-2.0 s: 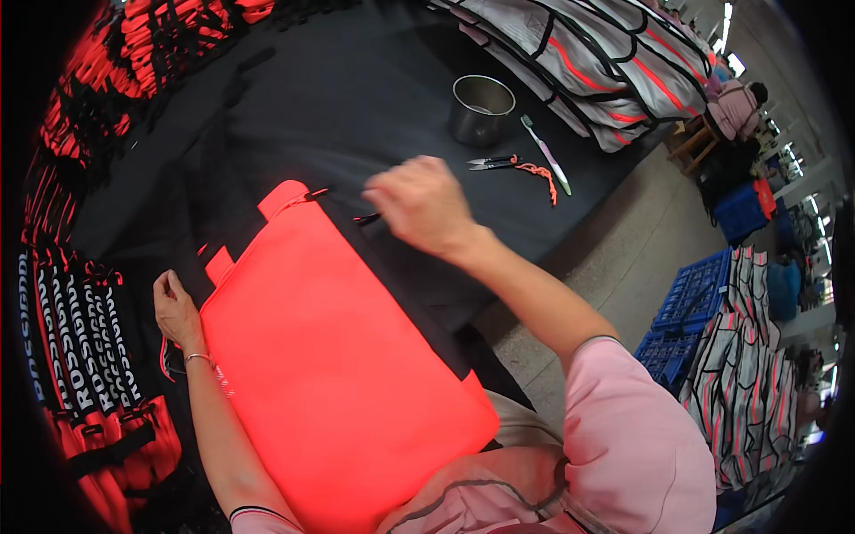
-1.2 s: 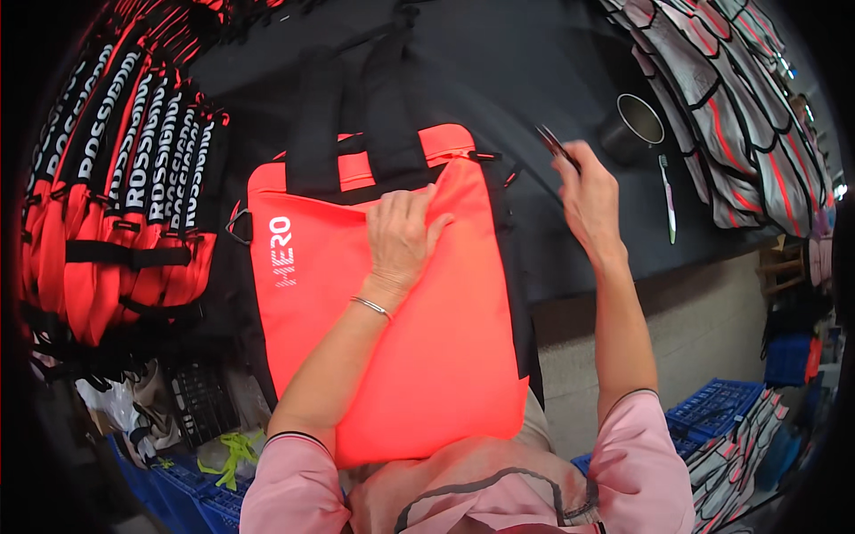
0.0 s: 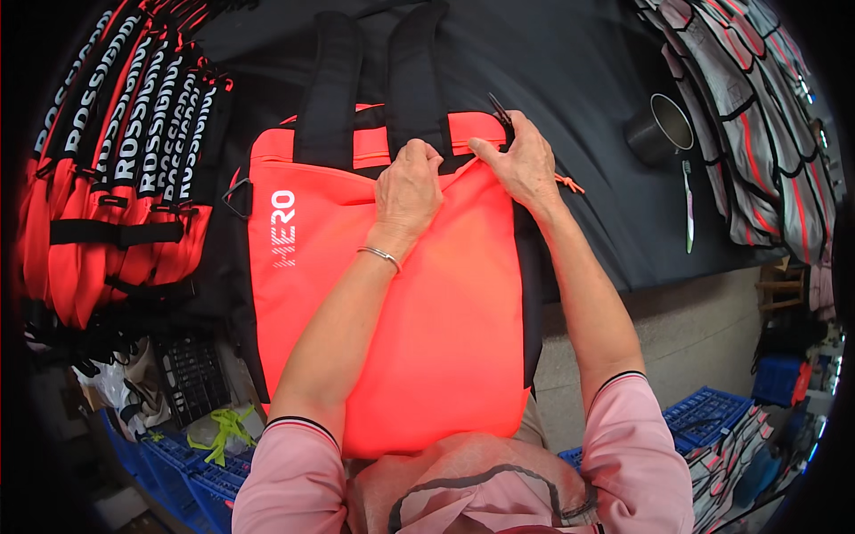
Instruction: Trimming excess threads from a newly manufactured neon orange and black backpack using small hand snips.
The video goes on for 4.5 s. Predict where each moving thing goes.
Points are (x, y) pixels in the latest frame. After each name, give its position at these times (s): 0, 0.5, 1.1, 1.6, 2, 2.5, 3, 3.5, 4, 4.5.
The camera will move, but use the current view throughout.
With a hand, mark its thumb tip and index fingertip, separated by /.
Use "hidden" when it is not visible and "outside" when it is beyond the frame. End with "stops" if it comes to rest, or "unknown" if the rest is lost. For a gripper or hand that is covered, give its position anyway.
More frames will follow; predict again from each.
small thread snips with orange cord: (504, 116) (504, 118) (503, 118) (506, 119) (507, 120) (505, 119) (500, 123) (452, 144) stops
right hand: (472, 143)/(500, 125) (471, 142)/(501, 123) (468, 143)/(496, 123) (466, 141)/(496, 125) (468, 140)/(496, 129) (469, 138)/(500, 125) (491, 133)/(503, 110) (459, 151)/(465, 137) stops

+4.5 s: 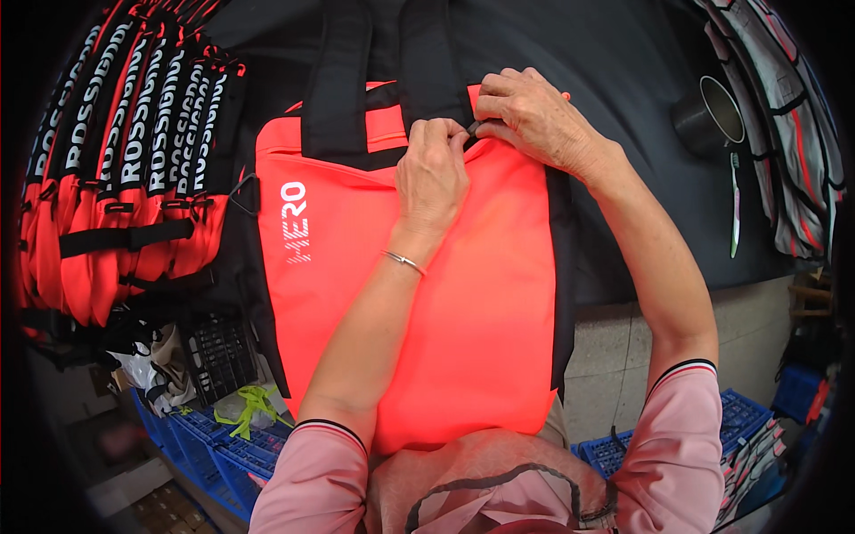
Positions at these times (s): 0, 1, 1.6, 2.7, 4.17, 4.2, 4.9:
small thread snips with orange cord: (477, 127) (476, 98) (479, 99) (476, 99) (515, 94) (514, 95) (485, 96)
left hand: (458, 134)/(453, 133) (408, 144)/(397, 132) (424, 140)/(414, 135) (436, 131)/(422, 136) (476, 181)/(472, 173) (449, 139)/(445, 129) (415, 104)/(420, 115)
right hand: (484, 129)/(489, 121) (456, 108)/(484, 77) (461, 107)/(489, 79) (454, 112)/(484, 77) (473, 82)/(507, 71) (474, 83)/(507, 73) (457, 105)/(482, 81)

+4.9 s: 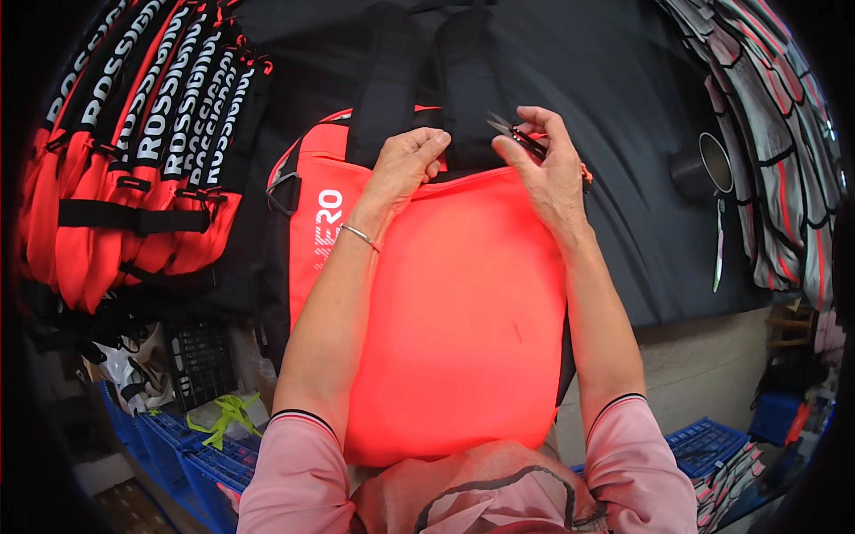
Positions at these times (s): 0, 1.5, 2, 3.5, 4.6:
small thread snips with orange cord: (518, 136) (489, 144) (487, 144) (489, 155) (499, 149)
right hand: (494, 141)/(517, 122) (488, 154)/(501, 141) (481, 153)/(497, 140) (479, 168)/(501, 155) (489, 161)/(511, 148)

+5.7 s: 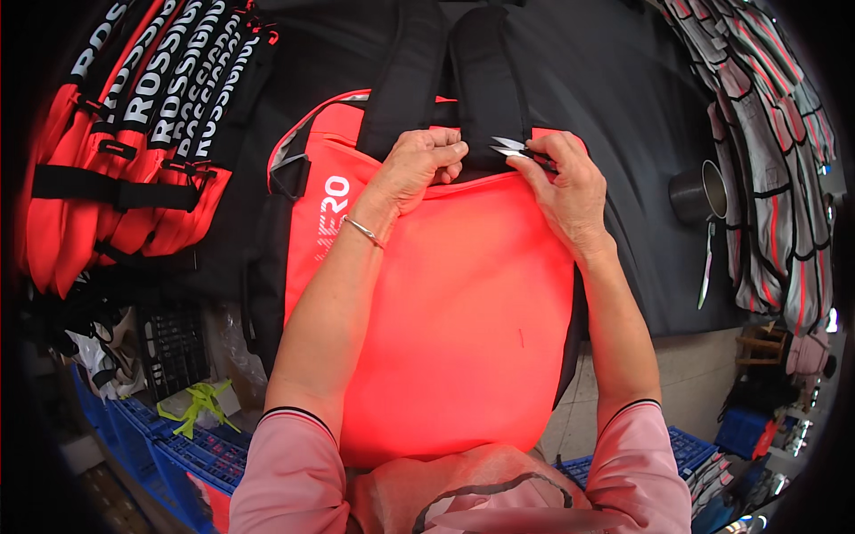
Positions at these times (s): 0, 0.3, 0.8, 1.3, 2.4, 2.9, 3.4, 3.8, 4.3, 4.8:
small thread snips with orange cord: (522, 150) (510, 143) (543, 112) (501, 125) (445, 154) (437, 168) (436, 167) (484, 126) (482, 134) (471, 141)
left hand: (467, 144)/(469, 145) (457, 137)/(463, 135) (385, 202)/(376, 185) (436, 183)/(426, 168) (401, 164)/(394, 160) (402, 163)/(396, 158) (399, 174)/(394, 167) (389, 237)/(384, 239) (369, 111)/(358, 92) (370, 158)/(360, 144)
right hand: (515, 157)/(535, 149) (505, 146)/(525, 141) (525, 121)/(547, 96) (477, 121)/(482, 127) (439, 166)/(466, 148) (435, 173)/(455, 161) (432, 169)/(453, 158) (464, 118)/(483, 115) (465, 127)/(477, 130) (465, 143)/(472, 133)

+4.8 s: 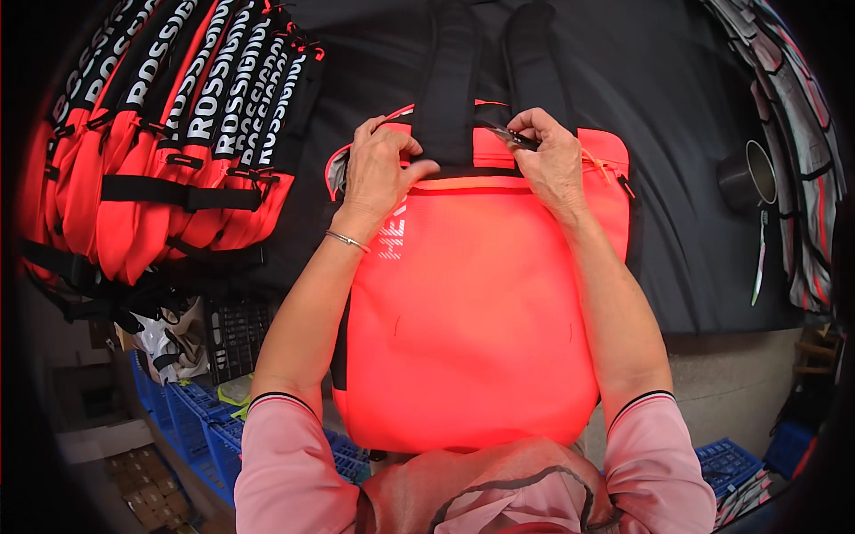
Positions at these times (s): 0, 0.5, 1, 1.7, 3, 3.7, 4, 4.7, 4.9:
small thread snips with orange cord: (514, 138) (509, 137) (507, 137) (509, 138) (428, 167) (545, 103) (579, 99) (573, 111) (567, 110)
left hand: (422, 159)/(411, 147) (417, 166)/(417, 158) (411, 165)/(411, 159) (414, 163)/(412, 158) (405, 165)/(400, 164) (320, 283)/(312, 284) (290, 293)/(270, 282) (478, 226)/(460, 216) (469, 220)/(462, 206)
right hand: (508, 139)/(515, 130) (508, 140)/(512, 131) (511, 142)/(511, 130) (510, 138)/(514, 130) (428, 172)/(443, 156) (516, 88)/(530, 98) (551, 86)/(556, 104) (542, 100)/(547, 111) (536, 103)/(541, 114)

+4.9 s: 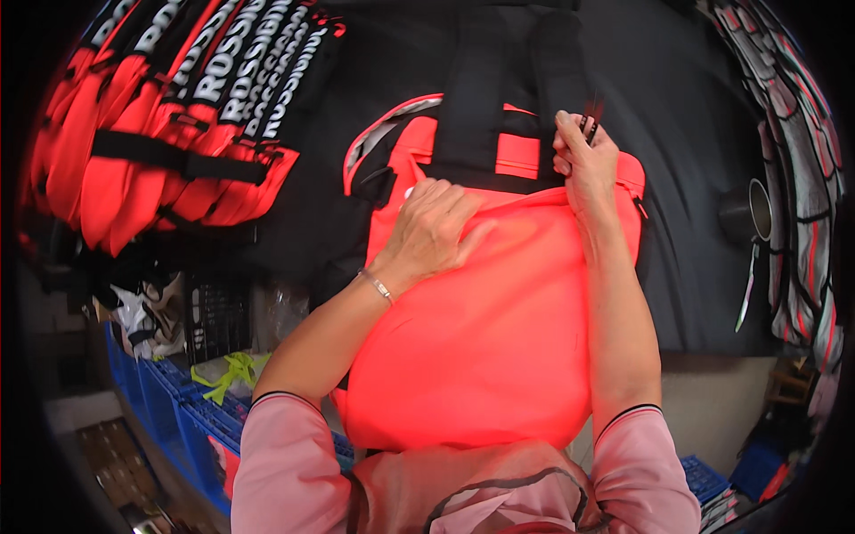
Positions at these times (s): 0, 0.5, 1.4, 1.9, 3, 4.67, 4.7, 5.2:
neon orange and black backpack: (485, 287) (462, 301) (466, 304) (456, 305) (446, 307) (482, 325) stops
small thread snips with orange cord: (589, 125) (494, 157) (452, 170) (418, 173) (411, 170) (466, 203) (468, 203) (412, 224)
left hand: (479, 220)/(473, 206) (369, 238)/(338, 202) (383, 228)/(354, 206) (398, 198)/(373, 175) (401, 203)/(375, 177) (413, 243)/(365, 200) stops
right hand: (560, 114)/(563, 126) (472, 151)/(480, 137) (442, 175)/(442, 164) (412, 181)/(433, 168) (409, 177)/(421, 160) (436, 209)/(439, 217) (440, 209)/(441, 217) (417, 222)/(422, 212)

